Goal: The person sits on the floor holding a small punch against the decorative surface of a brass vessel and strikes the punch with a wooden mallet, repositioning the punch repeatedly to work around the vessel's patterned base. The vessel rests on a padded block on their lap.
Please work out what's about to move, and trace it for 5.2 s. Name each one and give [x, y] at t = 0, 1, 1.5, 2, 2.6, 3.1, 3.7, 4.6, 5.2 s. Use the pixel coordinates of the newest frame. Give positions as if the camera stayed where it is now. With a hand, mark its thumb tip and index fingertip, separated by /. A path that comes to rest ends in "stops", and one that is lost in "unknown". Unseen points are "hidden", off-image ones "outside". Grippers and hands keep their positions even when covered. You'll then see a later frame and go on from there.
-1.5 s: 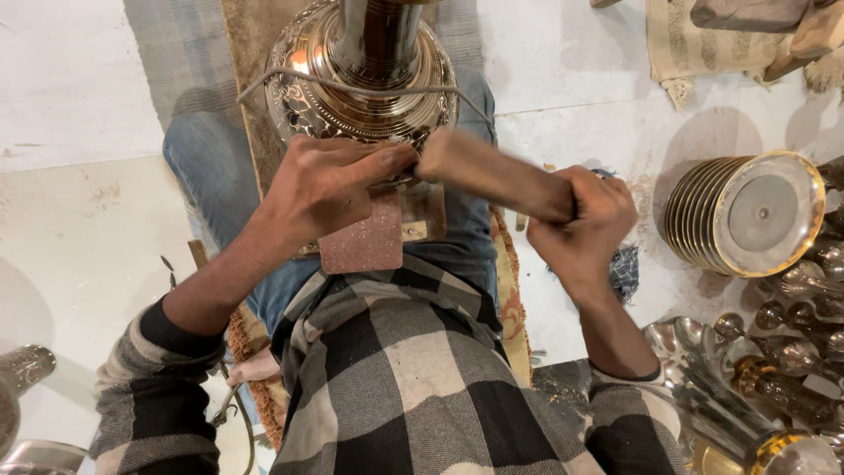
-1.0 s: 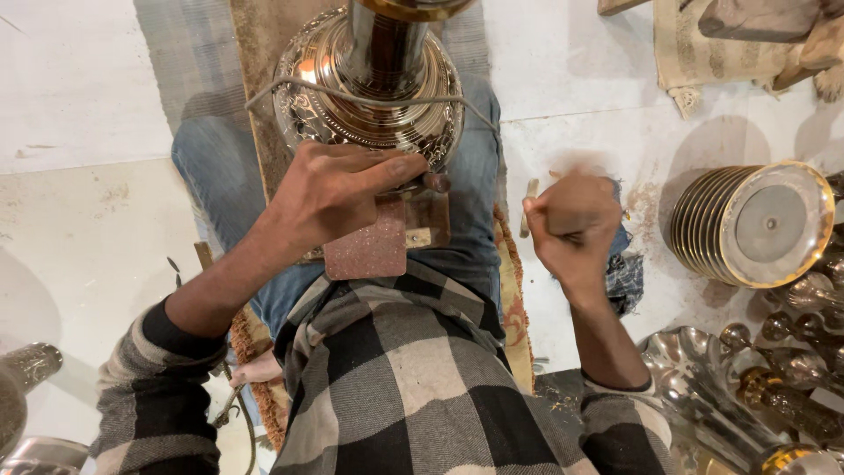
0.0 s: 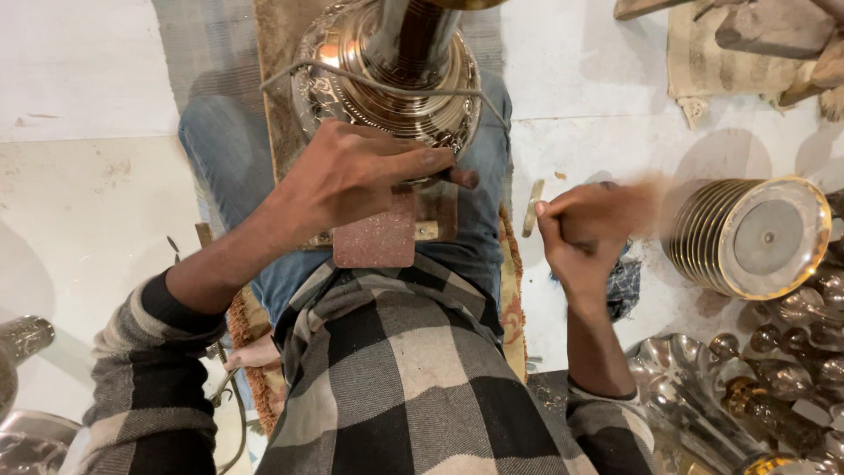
wooden mallet stick: [607, 211] [525, 153] [544, 152] [496, 115] [478, 131] [480, 137] [475, 135] [492, 128] [422, 164]
small metal punch: [454, 174] [438, 154] [429, 143] [415, 131] hidden hidden hidden [351, 119] hidden
left hand: [412, 180]/[449, 156] [403, 131]/[429, 112] [403, 155]/[423, 124] [374, 135]/[410, 107] [376, 146]/[409, 123] [376, 150]/[410, 130] [379, 157]/[410, 136] [364, 140]/[366, 112] [352, 163]/[363, 151]
right hand: [549, 218]/[557, 217] [582, 172]/[588, 170] [565, 180]/[581, 170] [510, 169]/[526, 152] [519, 165]/[523, 144] [530, 162]/[534, 134] [528, 163]/[532, 144] [466, 170]/[473, 162] [487, 210]/[496, 185]

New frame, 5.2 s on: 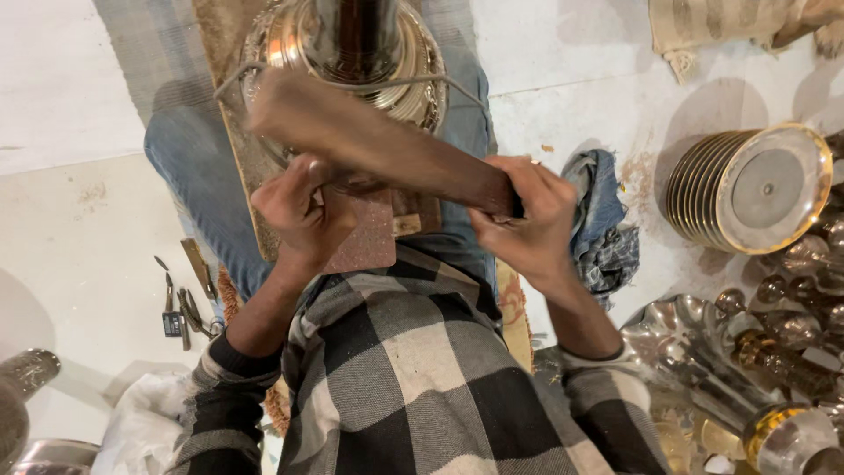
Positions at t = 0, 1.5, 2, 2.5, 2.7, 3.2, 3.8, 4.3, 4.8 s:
wooden mallet stick: [402, 154] [340, 209] [306, 221] [350, 198] [362, 188] [371, 193] [321, 159] [348, 188] [360, 185]
left hand: [330, 162]/[339, 148] [354, 193]/[363, 182] [363, 191]/[361, 175] [360, 191]/[351, 170] [360, 192]/[350, 169] [359, 197]/[348, 175] [312, 175]/[315, 196] [330, 195]/[328, 181] [331, 194]/[315, 173]
right hand: [475, 195]/[480, 168] [442, 183]/[473, 168] [455, 171]/[478, 159] [441, 176]/[473, 176] [456, 170]/[487, 167] [456, 176]/[484, 174] [471, 185]/[472, 139] [423, 168]/[462, 154] [415, 172]/[467, 158]

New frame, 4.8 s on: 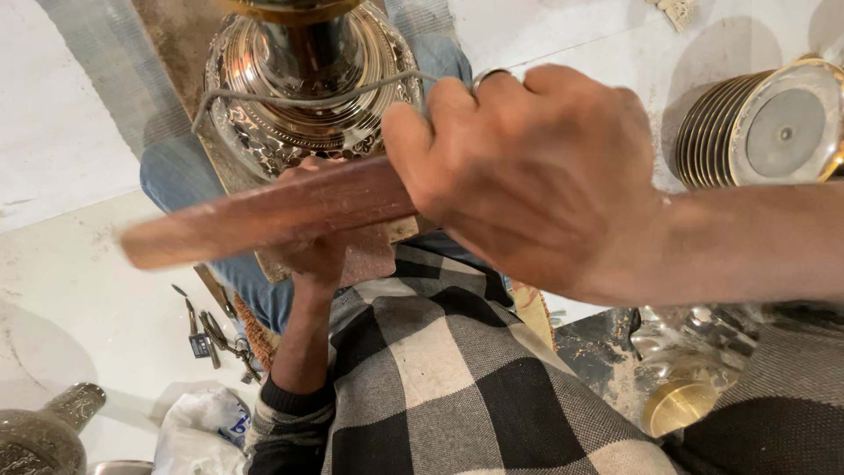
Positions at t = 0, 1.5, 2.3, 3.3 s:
wooden mallet stick: [350, 198] [342, 192] [363, 195] [485, 175]
left hand: [327, 204]/[310, 185] [338, 190]/[326, 183] [342, 187]/[332, 174] [367, 139]/[439, 127]
right hand: [403, 175]/[453, 156] [418, 160]/[462, 154] [430, 164]/[472, 163] [452, 218]/[463, 211]

